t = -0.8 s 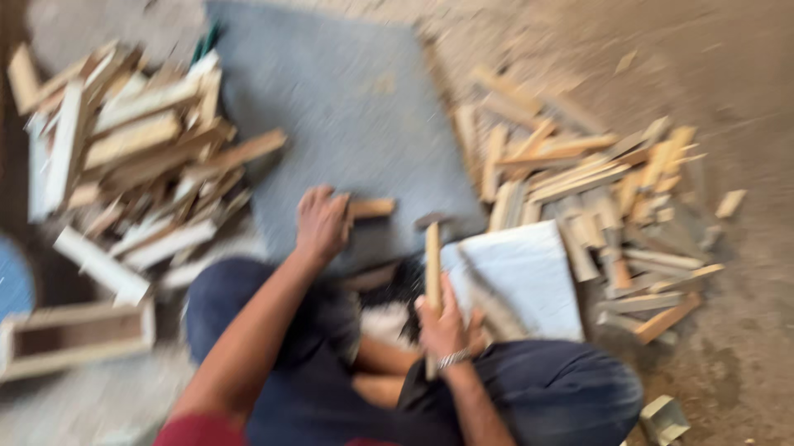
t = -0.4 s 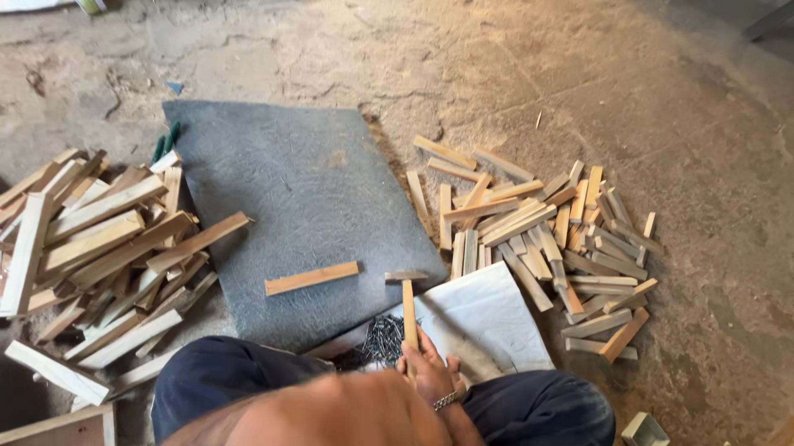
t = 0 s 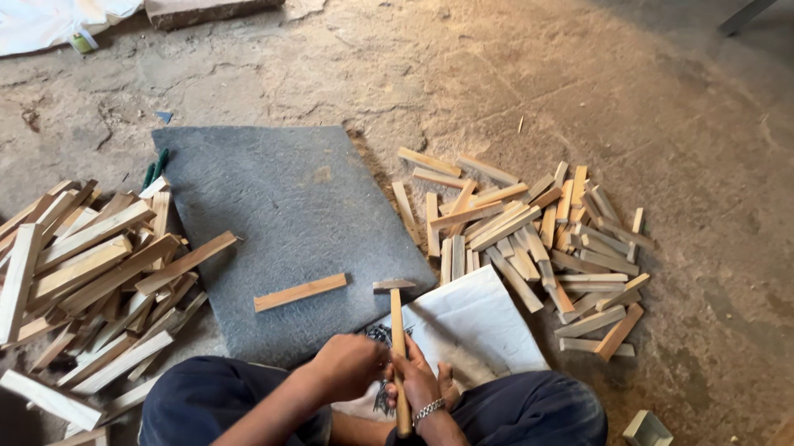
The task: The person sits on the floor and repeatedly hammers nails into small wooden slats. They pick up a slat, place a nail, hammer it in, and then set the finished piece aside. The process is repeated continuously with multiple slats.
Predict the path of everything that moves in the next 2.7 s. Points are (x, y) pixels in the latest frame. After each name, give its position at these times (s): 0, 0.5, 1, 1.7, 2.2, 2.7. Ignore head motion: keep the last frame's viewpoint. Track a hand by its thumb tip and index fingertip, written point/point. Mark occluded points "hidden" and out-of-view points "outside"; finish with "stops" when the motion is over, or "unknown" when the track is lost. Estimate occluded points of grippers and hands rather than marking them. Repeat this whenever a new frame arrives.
hammer with wooden handle: (398, 337) (405, 338) (380, 323) (413, 344) (410, 338) (385, 309)
small dark nail: hidden hidden (364, 353) (333, 291) stops
left hand: (387, 374)/(377, 371) (380, 365)/(376, 366) (366, 347)/(361, 345) (341, 288)/(342, 282) (341, 283)/(344, 276) (342, 285)/(339, 266)
right hand: (395, 354)/(398, 334) (400, 358)/(404, 333) (380, 353)/(393, 310) (406, 374)/(419, 338) (403, 368)/(415, 334) (389, 354)/(399, 309)

